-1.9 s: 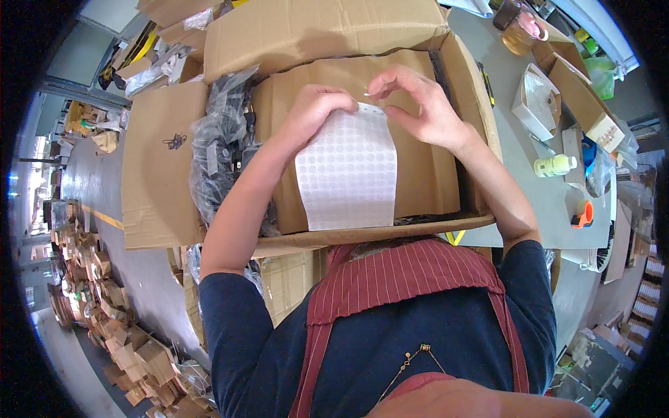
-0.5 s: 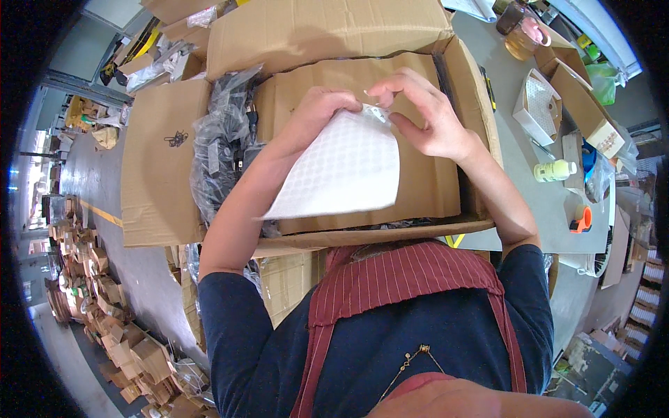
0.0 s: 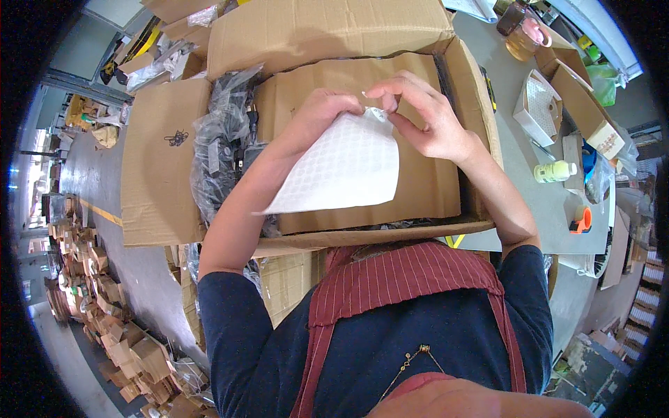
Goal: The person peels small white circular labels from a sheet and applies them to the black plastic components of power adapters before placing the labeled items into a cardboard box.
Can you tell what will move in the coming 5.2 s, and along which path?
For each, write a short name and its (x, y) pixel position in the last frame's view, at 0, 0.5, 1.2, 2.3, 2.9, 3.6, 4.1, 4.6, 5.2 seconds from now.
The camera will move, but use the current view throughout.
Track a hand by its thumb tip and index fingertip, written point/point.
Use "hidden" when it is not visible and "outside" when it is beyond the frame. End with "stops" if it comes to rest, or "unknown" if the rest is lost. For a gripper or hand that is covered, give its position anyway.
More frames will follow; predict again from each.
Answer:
white sheet of round labels: (341, 165) (375, 175) (378, 184) (359, 176) (360, 177) (424, 182) stops
bagged black power adapter: (229, 107) (229, 107) (229, 107) (229, 107) (229, 107) (229, 107) (238, 108) (243, 87) (336, 91)
small round white label: hidden hidden hidden hidden (391, 102) (401, 89) (404, 88) (410, 80) (421, 75)
small round white label: hidden (373, 82) (376, 84) (379, 89) (394, 84) (406, 67) (404, 69) (414, 62) (425, 56)
left hand: (356, 107)/(359, 120) (357, 101)/(361, 101) (375, 114)/(372, 111) (368, 111)/(369, 104) (371, 117)/(372, 112) (280, 68)/(269, 49) (246, 105)/(217, 90) (247, 70)/(227, 72) (326, 71)/(329, 68)
right hand: (397, 117)/(373, 95) (388, 106)/(380, 70) (391, 105)/(381, 69) (392, 106)/(382, 72) (398, 99)/(392, 67) (407, 86)/(410, 52) (409, 84)/(411, 53) (420, 75)/(424, 45) (431, 69)/(437, 40)

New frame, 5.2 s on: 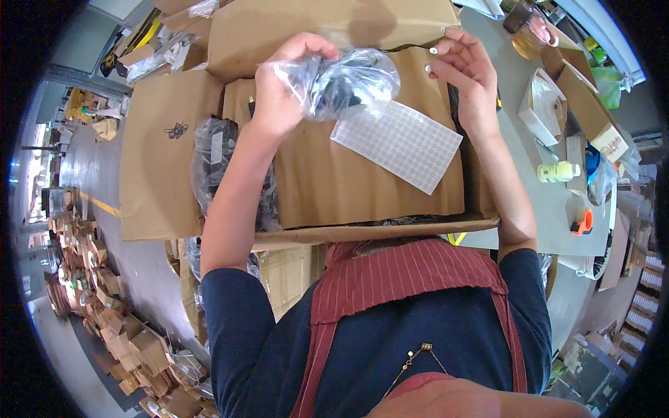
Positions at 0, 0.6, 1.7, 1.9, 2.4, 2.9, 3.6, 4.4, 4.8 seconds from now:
bagged black power adapter: (343, 84) (368, 171) (367, 176) (364, 179) (370, 183) (369, 185) stops
small round white label: (429, 69) (424, 70) (425, 72) (424, 73) (413, 83) hidden hidden hidden hidden
small round white label: (433, 50) (429, 49) (427, 52) (426, 54) (419, 64) hidden hidden hidden hidden
left hand: (332, 62)/(335, 59) (363, 102)/(372, 99) (379, 115)/(396, 119) (388, 130)/(397, 128) (403, 127)/(395, 101) (400, 112)/(394, 96) (401, 114)/(392, 103) stops
right hand: (439, 64)/(445, 35) (434, 66)/(438, 36) (435, 67)/(438, 37) (434, 67)/(438, 37) (423, 81)/(432, 48) (415, 94)/(415, 73) (411, 95)/(405, 76) stops

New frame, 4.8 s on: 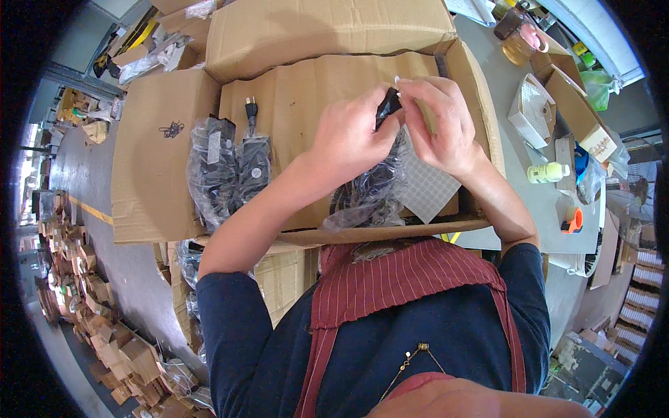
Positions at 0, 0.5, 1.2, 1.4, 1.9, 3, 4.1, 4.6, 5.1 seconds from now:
bagged black power adapter: (370, 186) (370, 186) (369, 185) (369, 185) (370, 185) (370, 185) (373, 183) (372, 183) (338, 120)
small round white label: hidden hidden hidden hidden hidden hidden (394, 109) (393, 112) (292, 34)
small round white label: hidden hidden hidden hidden hidden hidden (390, 89) (383, 74) (437, 50)
left hand: (398, 117)/(392, 104) (396, 117)/(393, 99) (394, 114)/(393, 96) (401, 115)/(392, 102) (400, 116)/(394, 101) (397, 119)/(394, 100) (407, 125)/(401, 114) (403, 127)/(400, 106) (326, 44)/(310, 21)
right hand: (410, 100)/(407, 81) (405, 98)/(399, 77) (406, 100)/(409, 65) (410, 99)/(411, 67) unknown

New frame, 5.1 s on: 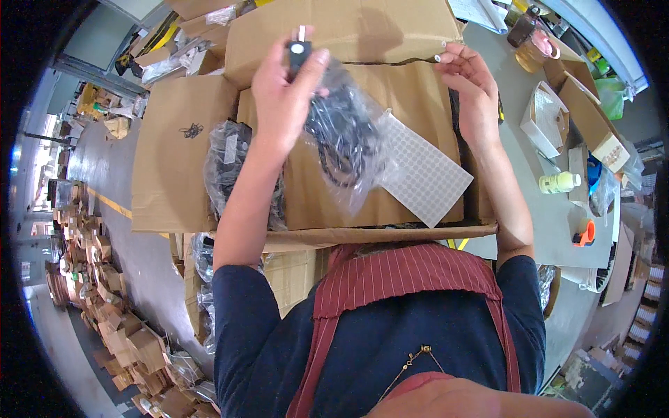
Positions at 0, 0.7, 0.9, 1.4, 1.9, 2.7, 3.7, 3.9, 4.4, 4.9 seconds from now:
bagged black power adapter: (341, 127) (212, 143) (157, 238) (180, 309) (184, 299) hidden hidden hidden hidden hidden
bagged black power adapter: (227, 162) (227, 162) (227, 162) (227, 162) (227, 162) (236, 183) (307, 122) (363, 124) (355, 161) (353, 163)
left hand: (327, 57)/(314, 35) (99, 132)/(98, 111) (75, 231)/(70, 214) (134, 314)/(126, 311) (140, 299)/(134, 296) (246, 145)/(223, 134) (225, 57)/(231, 35) (353, 79)/(345, 50) (327, 106)/(345, 91) (399, 133)/(381, 109)
right hand: (447, 79)/(444, 49) (452, 73)/(450, 46) (439, 79)/(432, 51) (421, 92)/(406, 68) (426, 90)/(412, 69) (432, 81)/(421, 62) (432, 79)/(423, 55) (415, 87)/(401, 61) (389, 113)/(389, 69) (388, 108)/(401, 64)

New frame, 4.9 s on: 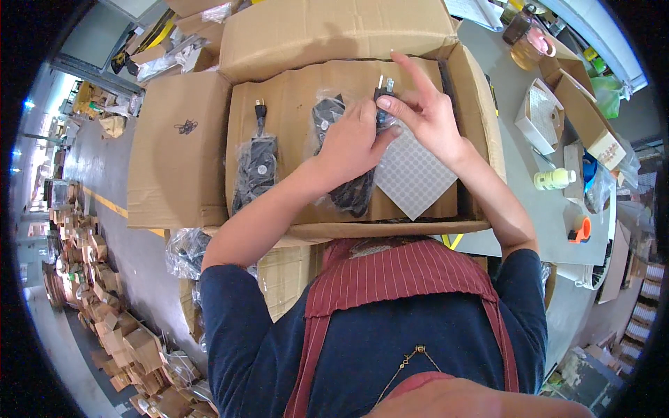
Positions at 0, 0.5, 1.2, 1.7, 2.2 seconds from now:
bagged black power adapter: (347, 157) (348, 160) (348, 172) (349, 174) (353, 176)
left hand: (394, 128)/(376, 103) (386, 123)/(376, 120) (382, 124)/(391, 125) (380, 123)/(388, 124) (378, 124)/(385, 132)
right hand: (383, 102)/(396, 59) (409, 82)/(405, 57) (402, 92)/(395, 87) (394, 98)/(389, 93) (394, 96)/(388, 93)

